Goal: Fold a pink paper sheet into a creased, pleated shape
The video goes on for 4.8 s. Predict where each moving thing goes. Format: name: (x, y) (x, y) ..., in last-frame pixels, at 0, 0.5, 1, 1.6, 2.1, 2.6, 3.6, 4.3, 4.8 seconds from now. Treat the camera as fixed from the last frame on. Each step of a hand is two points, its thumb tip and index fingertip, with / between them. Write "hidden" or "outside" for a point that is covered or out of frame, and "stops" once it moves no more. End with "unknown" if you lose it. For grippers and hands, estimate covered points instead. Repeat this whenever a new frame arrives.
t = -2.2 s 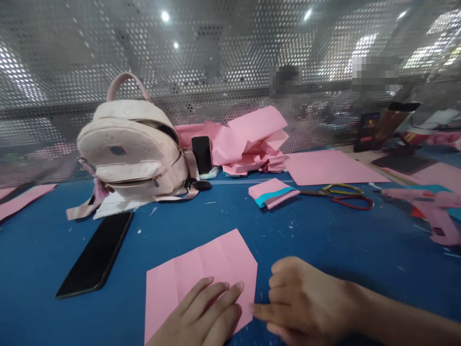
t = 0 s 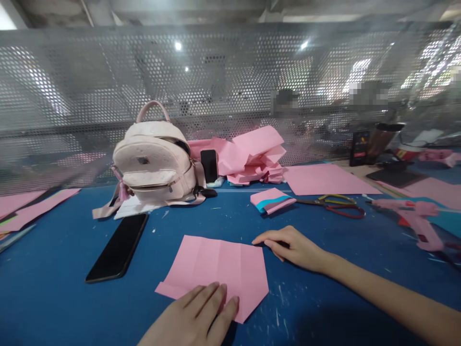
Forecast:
creased pink paper sheet: (218, 273) (244, 284) (250, 309) (268, 322) (267, 314) (259, 303) (256, 302) stops
left hand: (230, 335)/(236, 298) (216, 317)/(231, 299) (214, 287)/(223, 317) (234, 324)/(248, 300) (237, 319)/(247, 297) (232, 303)/(246, 293) (232, 302)/(246, 294) stops
right hand: (263, 241)/(254, 244) (264, 235)/(255, 239) (251, 257)/(251, 265) (252, 277)/(254, 271) (253, 275)/(251, 280) (253, 276)/(252, 284) (257, 301)/(259, 290) (257, 280)/(259, 287) (256, 282)/(249, 285)

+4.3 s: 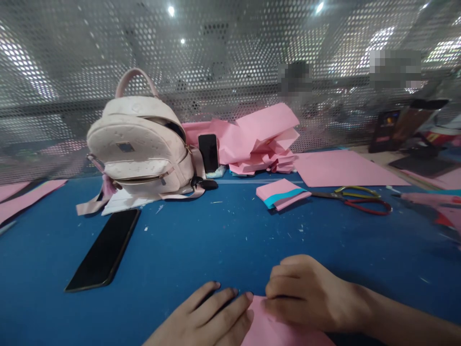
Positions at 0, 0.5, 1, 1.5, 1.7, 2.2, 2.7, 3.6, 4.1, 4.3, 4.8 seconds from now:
creased pink paper sheet: (270, 331) (266, 330) (264, 329) (263, 329) (263, 329) (278, 341) (280, 344) (283, 340) outside outside (254, 339)
left hand: (236, 333)/(254, 314) (234, 330)/(253, 314) (235, 331)/(251, 316) (236, 330)/(253, 316) (237, 329)/(252, 315) (248, 338)/(265, 322) (247, 322)/(271, 317) (253, 338)/(270, 320) (205, 306)/(215, 310) (203, 301)/(209, 303) (218, 312)/(226, 315)
right hand: (269, 303)/(271, 309) (268, 306)/(259, 307) (269, 307)/(259, 307) (271, 314)/(271, 313) (271, 313)/(276, 316) (273, 324)/(280, 318) (269, 318)/(270, 313) (300, 338)/(297, 341) (272, 343)/(269, 305) (271, 337)/(288, 323) (271, 271)/(271, 283)

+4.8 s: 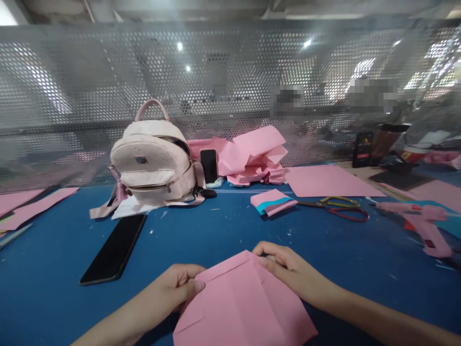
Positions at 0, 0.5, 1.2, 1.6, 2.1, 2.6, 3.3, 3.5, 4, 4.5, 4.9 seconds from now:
creased pink paper sheet: (241, 308) (246, 301) (249, 295) (245, 290) (242, 287) (245, 287) (249, 290) (250, 291) (240, 288) (239, 287) (234, 283)
left hand: (214, 284)/(220, 294) (219, 288)/(229, 296) (220, 286)/(208, 316) (212, 272)/(197, 304) (208, 269)/(204, 289) (205, 266)/(200, 284) (202, 264)/(187, 289) (215, 286)/(192, 304) (206, 269)/(188, 294) (200, 264)/(184, 290) (196, 256)/(181, 282)
right hand: (255, 256)/(257, 270) (249, 265)/(257, 275) (250, 266)/(257, 286) (254, 254)/(254, 272) (257, 247)/(257, 264) (260, 240)/(262, 259) (259, 241)/(276, 261) (254, 249)/(274, 267) (252, 253)/(277, 269) (255, 254)/(287, 262) (259, 243)/(277, 260)

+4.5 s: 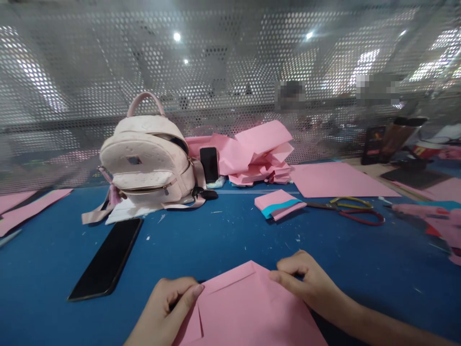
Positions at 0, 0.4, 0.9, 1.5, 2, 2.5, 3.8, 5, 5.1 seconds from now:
creased pink paper sheet: (246, 311) (240, 307) (242, 310) (248, 320) (247, 335) (248, 331) (244, 315) (243, 304) (243, 304)
left hand: (201, 282)/(182, 313) (195, 274)/(178, 303) (197, 272)/(181, 303) (207, 283)/(187, 309) (209, 291)/(192, 320) (211, 298)/(199, 331) (204, 287)/(190, 322) (194, 274)/(192, 303) (195, 275)/(194, 304)
right hand: (264, 270)/(301, 279) (269, 258)/(289, 276) (274, 265)/(302, 282) (257, 286)/(264, 285) (260, 291)/(285, 294) (260, 295)/(291, 306) (267, 286)/(298, 295) (277, 262)/(308, 292) (282, 254)/(313, 298)

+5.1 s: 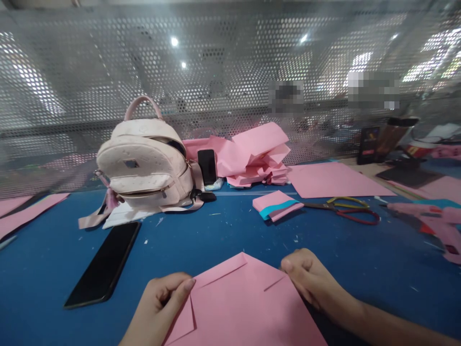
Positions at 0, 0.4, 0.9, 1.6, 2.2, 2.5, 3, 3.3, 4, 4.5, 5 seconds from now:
creased pink paper sheet: (241, 307) (243, 311) (244, 330) (247, 332) outside outside (272, 344) (270, 323) (257, 313) (264, 310) (255, 312)
left hand: (193, 278)/(192, 308) (195, 280)/(188, 312) (206, 295)/(196, 329) (227, 321)/(223, 345) (236, 333)/outside (256, 332)/outside (237, 333)/outside (229, 316)/(215, 340) (223, 278)/(200, 291) (223, 279)/(206, 294) (222, 287)/(229, 271)
right hand: (279, 255)/(311, 298) (268, 258)/(268, 262) (261, 301)/(264, 302) (259, 309)/(267, 321) (256, 334)/outside (264, 339)/outside (261, 325)/(281, 342) (261, 293)/(279, 312) (266, 258)/(287, 279) (272, 247)/(292, 265) (268, 269)/(265, 262)

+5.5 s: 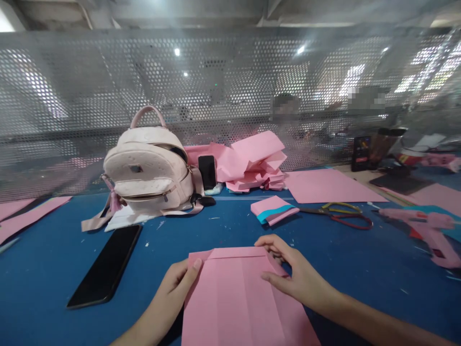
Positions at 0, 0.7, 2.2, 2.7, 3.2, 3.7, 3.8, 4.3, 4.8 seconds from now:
creased pink paper sheet: (241, 302) (241, 297) (240, 299) (239, 296) (241, 293) (227, 304) (229, 309) (220, 340) (251, 328)
left hand: (204, 258)/(214, 278) (202, 255)/(211, 275) (199, 249)/(200, 262) (196, 247)/(190, 265) (196, 245)/(196, 249) (199, 247)/(205, 251) (203, 256)/(209, 261) (224, 291)/(227, 309) (227, 339)/(229, 309)
right hand: (261, 270)/(256, 248) (271, 239)/(267, 242) (267, 243)/(277, 260) (268, 241)/(281, 258) (270, 238)/(278, 255) (277, 252)/(283, 280) (275, 251)/(272, 281) (252, 308)/(246, 311) (253, 278)/(264, 292)

